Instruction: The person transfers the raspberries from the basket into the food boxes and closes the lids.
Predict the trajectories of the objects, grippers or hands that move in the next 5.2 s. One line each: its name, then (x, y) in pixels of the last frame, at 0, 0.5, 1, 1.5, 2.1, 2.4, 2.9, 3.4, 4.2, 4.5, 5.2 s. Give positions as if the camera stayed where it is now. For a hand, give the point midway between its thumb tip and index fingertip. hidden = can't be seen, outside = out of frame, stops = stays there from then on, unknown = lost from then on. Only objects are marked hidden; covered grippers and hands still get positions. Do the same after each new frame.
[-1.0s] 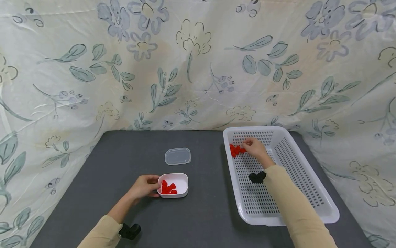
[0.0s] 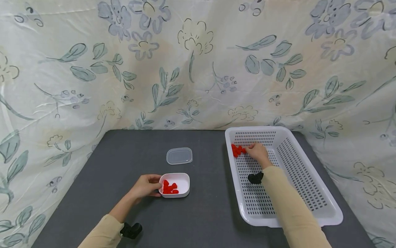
red raspberry: (245, 150) (245, 150) (245, 150) (245, 148) (239, 142) (231, 141) (210, 147) (188, 160) (170, 180) (170, 186) (172, 187)
right hand: (250, 151) (250, 151) (249, 150) (248, 148) (241, 141) (233, 141) (211, 146) (188, 160) (170, 181) (171, 186) (172, 173)

